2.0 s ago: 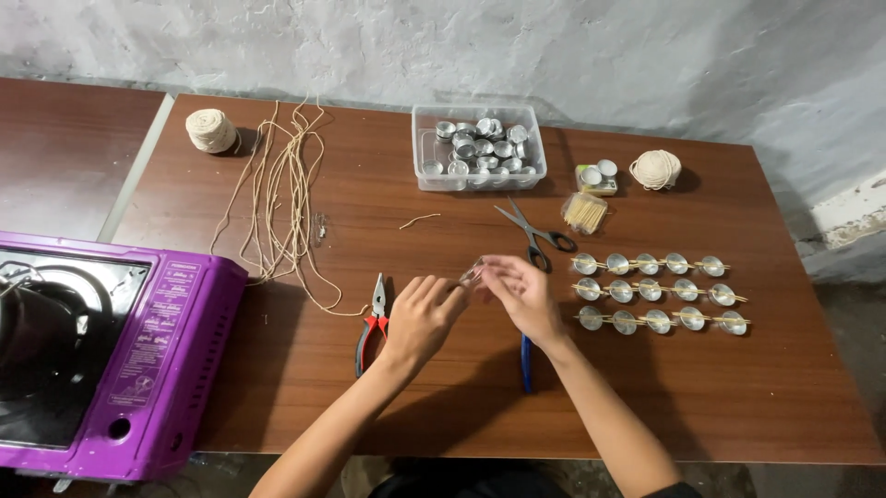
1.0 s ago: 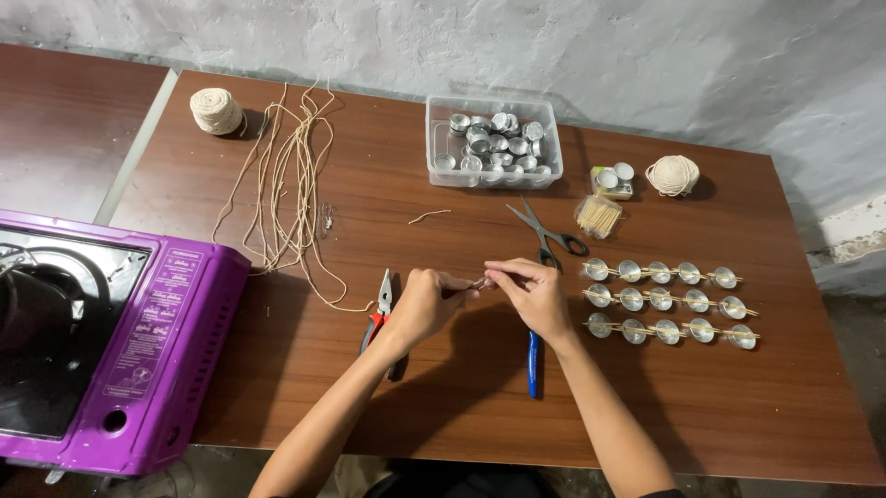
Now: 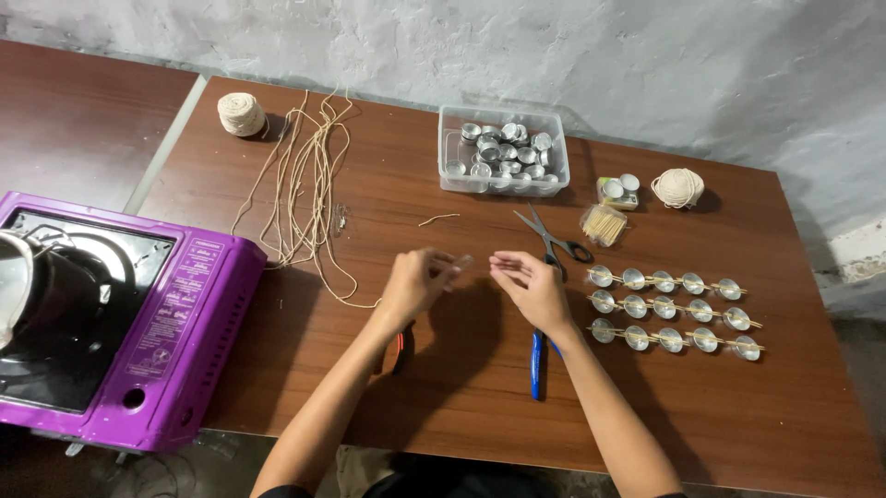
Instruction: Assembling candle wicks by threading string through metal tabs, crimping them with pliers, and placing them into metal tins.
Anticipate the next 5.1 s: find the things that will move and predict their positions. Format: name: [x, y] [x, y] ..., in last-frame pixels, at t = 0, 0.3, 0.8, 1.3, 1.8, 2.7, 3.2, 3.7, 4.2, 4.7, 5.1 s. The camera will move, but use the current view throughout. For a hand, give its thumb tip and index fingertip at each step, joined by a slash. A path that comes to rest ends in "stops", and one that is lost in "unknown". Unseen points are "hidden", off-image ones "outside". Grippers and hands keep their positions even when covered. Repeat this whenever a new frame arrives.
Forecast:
red-handled pliers: [401, 343] [401, 343] [401, 343] [401, 343] [383, 311] [348, 323] [301, 306] stops
blue-handled cutters: [540, 354] [540, 354] [542, 348] [534, 336] [536, 329] [479, 330] [371, 297] [358, 289] [339, 302] [338, 302] [344, 312]
thin metal wire bundle: [458, 264] [418, 259] [419, 252] [442, 264] [442, 264] [442, 264] [442, 264] [411, 266] [379, 268] [330, 243] [330, 243]
left hand: [457, 273]/[454, 264] [417, 255]/[410, 251] [428, 251]/[411, 256] [420, 289]/[381, 272] [395, 324]/[377, 296] [359, 341]/[336, 311] [315, 320]/[286, 298] [389, 332]/[384, 299] [365, 345]/[361, 317] [366, 347]/[357, 316] [414, 241]/[413, 230]
right hand: [493, 276]/[495, 257] [540, 312]/[537, 301] [519, 373]/[553, 335] [511, 374]/[561, 338] [520, 361]/[564, 333] [475, 362]/[503, 328] [346, 329]/[382, 299] [425, 271]/[430, 247] [388, 262]/[382, 256] [374, 257]/[354, 239] [535, 259]/[573, 235]

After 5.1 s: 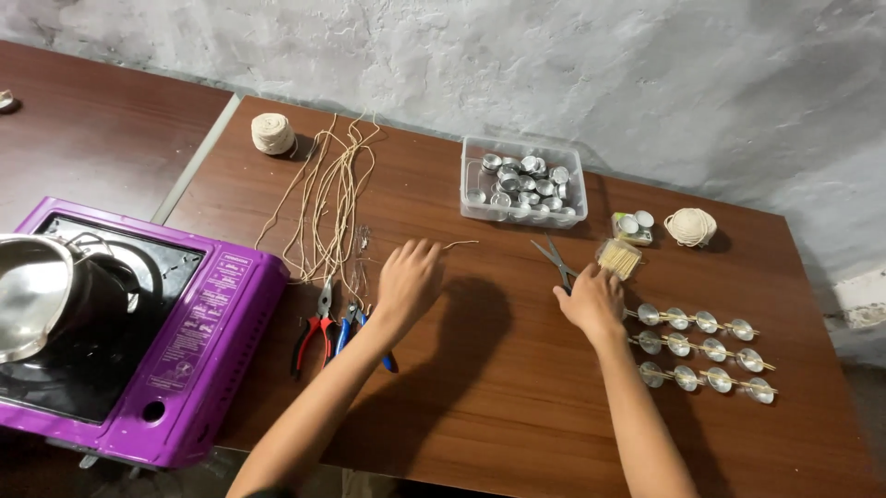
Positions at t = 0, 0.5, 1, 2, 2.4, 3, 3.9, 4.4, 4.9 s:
black-handled scissors: [561, 268] [507, 268] [446, 259] [387, 265] stops
short piece of string: [460, 242] [405, 213] hidden hidden hidden hidden hidden hidden hidden
left hand: [439, 267]/[439, 255] [384, 224]/[387, 225] [334, 239]/[332, 239] [361, 332]/[364, 325] [356, 341]/[358, 332] outside outside outside outside
right hand: [556, 290]/[594, 268] [504, 300]/[532, 280] [445, 289]/[464, 280] [404, 289]/[395, 264] [408, 287]/[405, 262] [293, 307]/[291, 292] [23, 470]/[31, 437] outside outside

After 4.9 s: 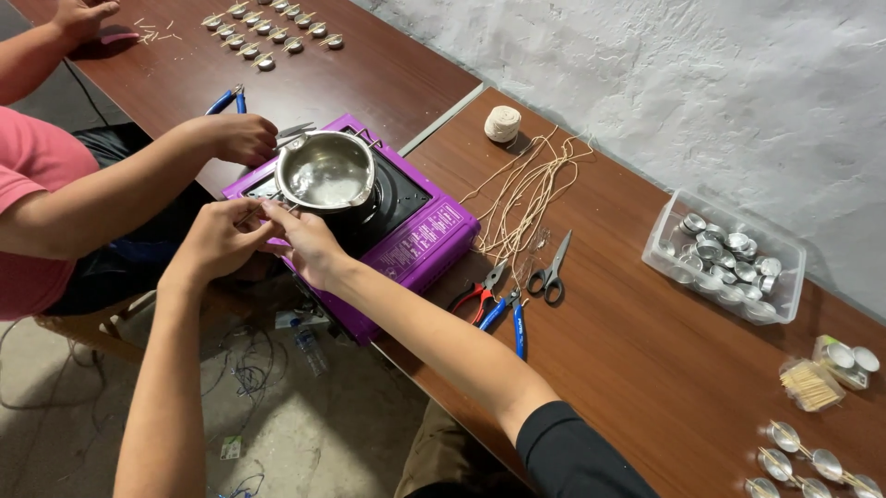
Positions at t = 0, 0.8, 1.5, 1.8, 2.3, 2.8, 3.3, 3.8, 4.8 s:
steel melting pot with wire handle: [325, 172] [340, 170] [358, 162] [358, 161] [359, 160] [357, 145] [412, 123] [569, 219] [722, 382]
purple portable gas stove: [353, 224] [356, 224] [368, 214] stops
left hand: [283, 224]/[274, 216] [293, 244]/[271, 233] [290, 234]/[266, 218] [275, 211]/[287, 189] [315, 213]/[310, 192] [320, 203]/[311, 178] [395, 215]/[381, 176] [553, 292]/[564, 268] [724, 464]/[723, 447]
right hand: [260, 198]/[254, 207] [283, 201]/[274, 199] [313, 189]/[297, 194] [317, 185]/[302, 201] [313, 196]/[302, 208] [316, 185]/[304, 198] [381, 180]/[374, 198] [550, 272]/[542, 291] [714, 435]/[704, 451]

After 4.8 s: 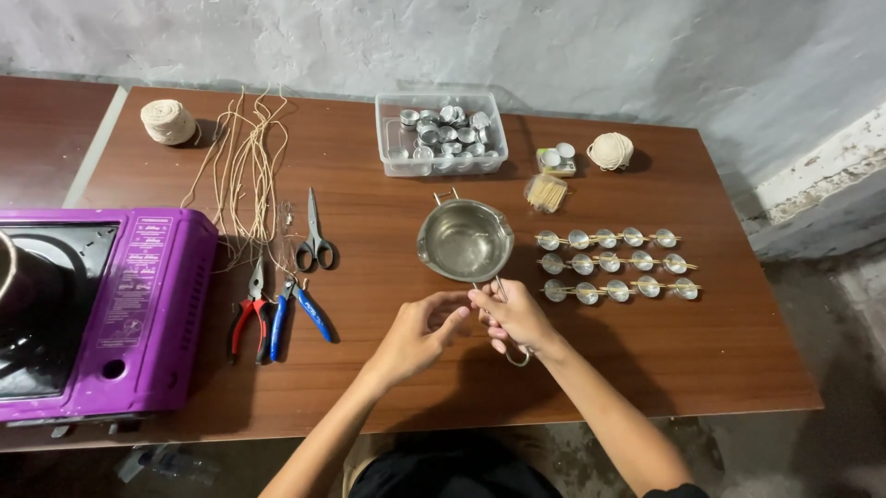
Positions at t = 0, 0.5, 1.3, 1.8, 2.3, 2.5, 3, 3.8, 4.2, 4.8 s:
steel melting pot with wire handle: [465, 241] [493, 259] [646, 281] [667, 286] [667, 286] [663, 285] [613, 286] [522, 285] [514, 286] [509, 284]
small round metal tin: [555, 290] [555, 290] [555, 290] [551, 292] [547, 294] [532, 295] [451, 274] [419, 270] stops
pair of wooden toothpicks: [559, 290] [559, 290] [559, 290] [558, 292] [554, 294] [539, 294] [458, 271] [426, 269] [418, 251] [417, 252]
left hand: [470, 311]/[472, 296] [452, 333]/[449, 331] [545, 310]/[530, 276] [557, 304]/[542, 276] [551, 305]/[540, 279] [537, 303]/[527, 278] [456, 282]/[440, 267] [408, 273]/[400, 270] [400, 267]/[400, 260] [398, 262]/[398, 263]
right hand: [469, 289]/[474, 304] [501, 312]/[509, 317] [641, 341]/[648, 344] [660, 344]/[667, 347] [660, 343]/[666, 348] [655, 344]/[661, 349] [609, 347]/[628, 357] [527, 343]/[545, 349] [518, 342]/[535, 348] [510, 338]/[526, 345]

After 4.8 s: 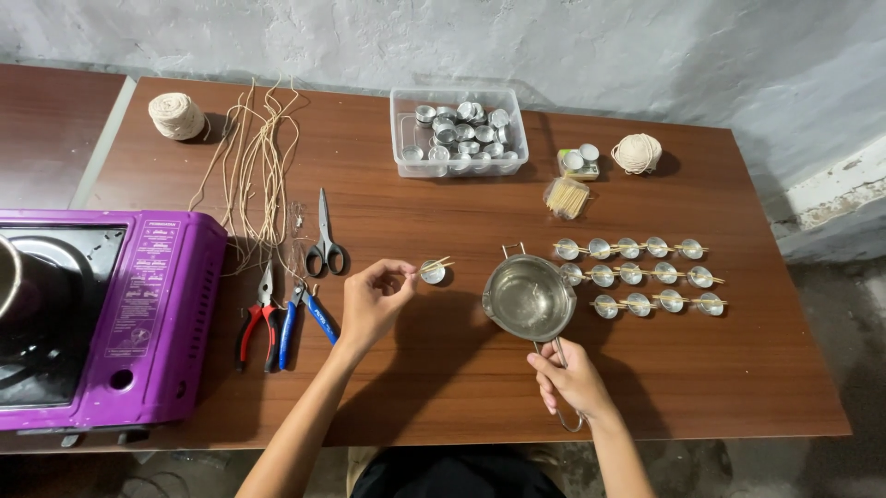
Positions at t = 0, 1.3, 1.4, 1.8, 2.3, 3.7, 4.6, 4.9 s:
blue-handled cutters: [303, 313] [303, 313] [303, 313] [303, 313] [303, 313] [298, 310] [388, 332] [403, 331]
thin metal wire bundle: [298, 253] [298, 253] [298, 253] [298, 253] hidden [272, 260] [318, 245] [346, 257]
pair of wooden toothpicks: [435, 264] [451, 343] [452, 342] [449, 345] [448, 343] stops
left hand: [416, 276]/[416, 277] [430, 311]/[427, 305] [418, 308]/[418, 300] [393, 297]/[385, 303] [299, 194]/[295, 202] [277, 264]/[262, 258] [290, 254]/[313, 241] [325, 266]/[343, 253]
right hand: [528, 356]/[544, 364] [459, 352]/[466, 352] [463, 356]/[464, 344] [462, 357]/[462, 350] [458, 353]/[461, 350] [268, 359]/[324, 299] [362, 353]/[382, 371] [405, 351]/[364, 349]

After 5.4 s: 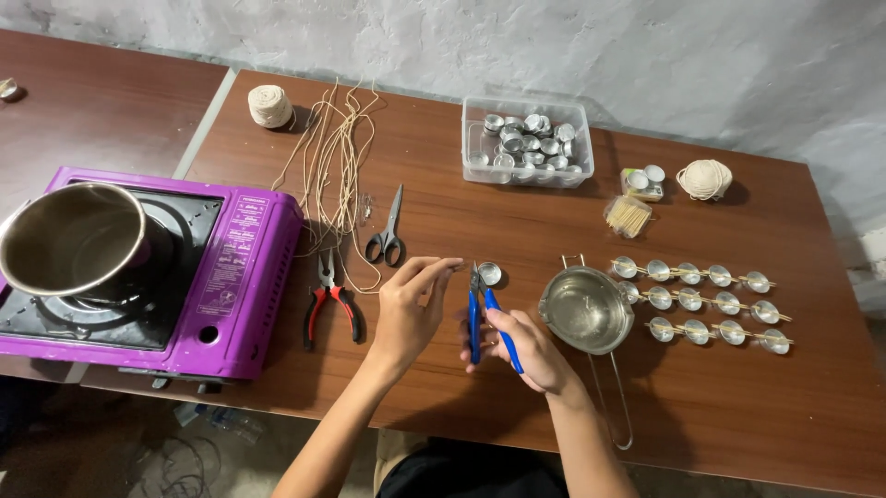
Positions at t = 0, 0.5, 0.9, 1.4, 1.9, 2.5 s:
blue-handled cutters: [483, 310] [486, 313] [486, 313] [481, 310] [469, 297] [441, 322]
thin metal wire bundle: [462, 263] [464, 263] [463, 267] [461, 269] [453, 268] [379, 255]
left hand: [449, 268]/[462, 261] [446, 268]/[461, 262] [442, 269]/[460, 266] [440, 272]/[458, 269] [433, 275]/[448, 272] [377, 265]/[374, 257]
right hand: [486, 311]/[461, 327] [493, 313]/[466, 340] [495, 311]/[462, 336] [488, 308]/[466, 337] [468, 303]/[467, 337] [439, 327]/[435, 350]

